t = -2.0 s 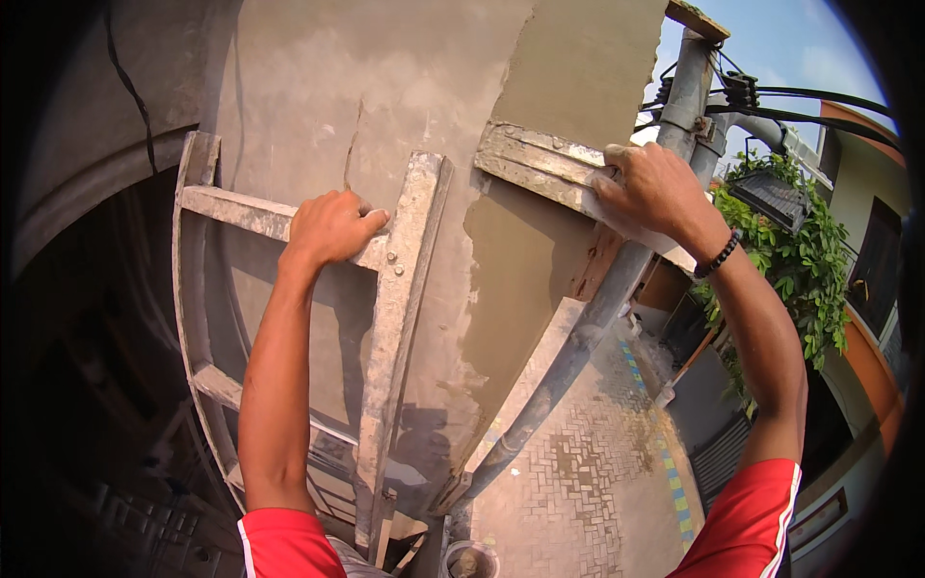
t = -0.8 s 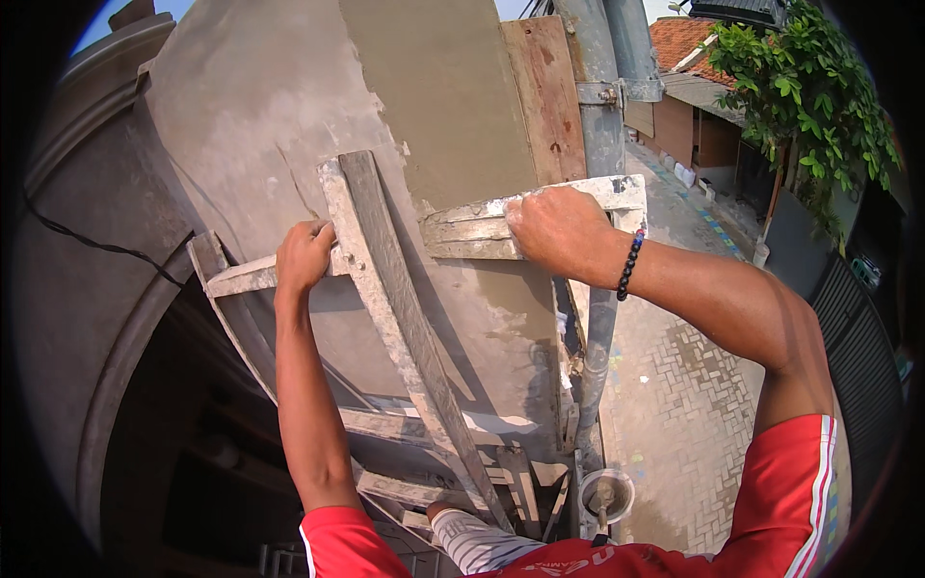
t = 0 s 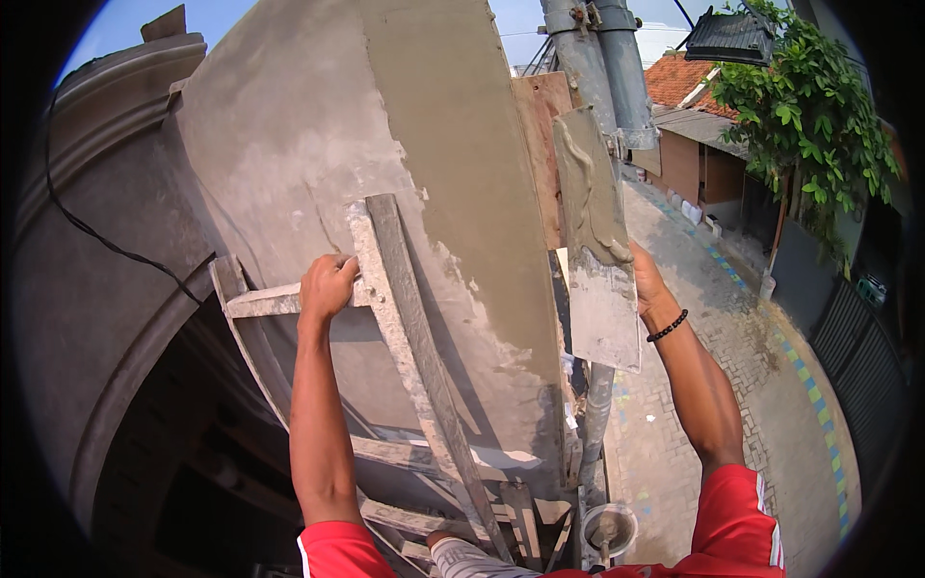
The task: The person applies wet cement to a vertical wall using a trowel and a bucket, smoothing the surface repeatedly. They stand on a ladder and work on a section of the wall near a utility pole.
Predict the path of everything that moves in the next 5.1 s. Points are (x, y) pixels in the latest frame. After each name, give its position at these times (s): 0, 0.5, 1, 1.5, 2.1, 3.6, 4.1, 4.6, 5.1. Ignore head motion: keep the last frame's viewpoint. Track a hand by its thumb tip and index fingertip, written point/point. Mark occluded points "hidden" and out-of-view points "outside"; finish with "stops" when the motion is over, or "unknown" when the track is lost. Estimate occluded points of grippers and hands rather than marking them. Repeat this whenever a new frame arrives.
rectangular plastering trowel: (597, 238) (599, 259) (520, 92) outside (493, 121) (528, 145) (504, 186) (535, 287) (544, 345)
left hand: (354, 262)/(351, 270) (366, 260)/(363, 268) (375, 261)/(371, 266) (378, 259)/(374, 266) (374, 261)/(369, 272) (373, 259)/(366, 269) (369, 259)/(362, 269) (366, 255)/(360, 266) (366, 253)/(359, 258)
right hand: (614, 232)/(584, 238) (614, 253)/(583, 247) (536, 61)/(524, 47) outside (506, 111)/(510, 96) (533, 132)/(547, 135) (547, 190)/(529, 163) (561, 315)/(551, 304) (564, 367)/(552, 358)

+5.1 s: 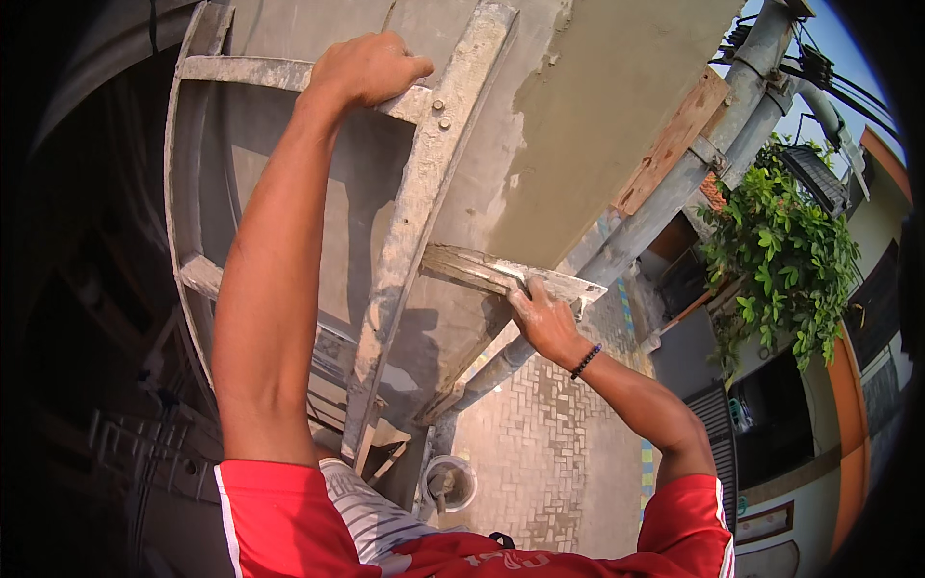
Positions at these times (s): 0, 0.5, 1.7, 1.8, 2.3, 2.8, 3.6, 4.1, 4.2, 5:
rectangular plastering trowel: (513, 279) (605, 323) (573, 224) (560, 259) (499, 370) (518, 338) (510, 377) (667, 153) (649, 145) (513, 348)
left hand: (415, 71)/(390, 74) (415, 67)/(392, 68) (403, 68)/(395, 55) (405, 66)/(397, 54) (413, 68)/(401, 62) (417, 65)/(404, 53) (423, 54)/(408, 41) (419, 55)/(406, 41) (416, 60)/(402, 44) (418, 68)/(393, 65)
right hand: (521, 311)/(516, 296) (607, 347)/(609, 339) (590, 255)/(596, 223) (568, 288)/(571, 253) (521, 376)/(515, 349) (519, 357)/(511, 324) (507, 380)/(506, 365) (677, 156)/(678, 127) (662, 143)/(661, 117) (531, 351)/(524, 331)

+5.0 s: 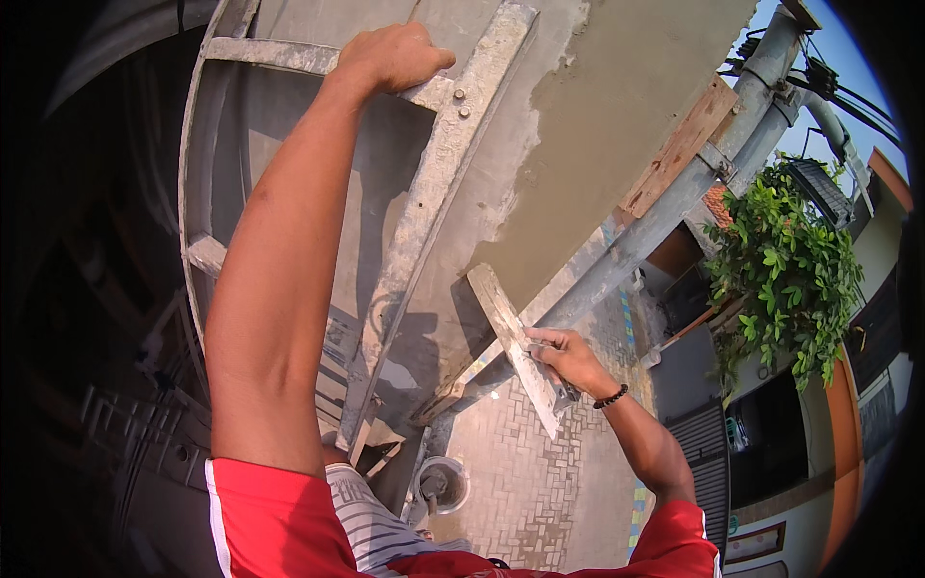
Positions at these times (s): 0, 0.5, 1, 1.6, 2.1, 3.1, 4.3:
rectangular plastering trowel: (517, 347) (552, 210) (595, 211) (527, 341) (689, 132) (653, 136) (491, 368)
left hand: (443, 62)/(419, 58) (446, 62)/(419, 60) (444, 61)/(420, 57) (454, 66)/(427, 60) (433, 61)/(409, 65) (406, 50)/(380, 59) (332, 28)/(329, 31)
right hand: (536, 351)/(529, 331) (545, 246)/(576, 209) (610, 254)/(619, 209) (527, 351)/(522, 329) (703, 141)/(702, 115) (651, 148)/(656, 136) (506, 370)/(483, 359)

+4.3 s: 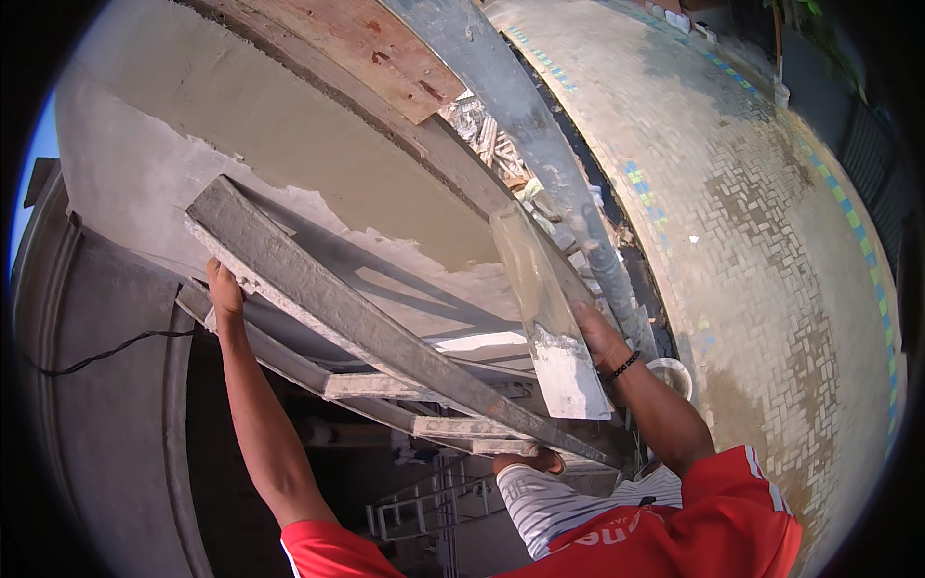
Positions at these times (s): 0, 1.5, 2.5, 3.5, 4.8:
rectangular plastering trowel: (551, 315) (622, 267) (560, 259) (594, 288) (340, 88)
left hand: (227, 255)/(232, 249) (261, 239)/(251, 224) (253, 214)/(247, 206) (250, 210)/(246, 201) (255, 227)/(260, 224)
right hand: (563, 309)/(541, 310) (643, 291)/(608, 264) (580, 276)/(549, 248) (603, 306)/(584, 282) (351, 75)/(337, 51)

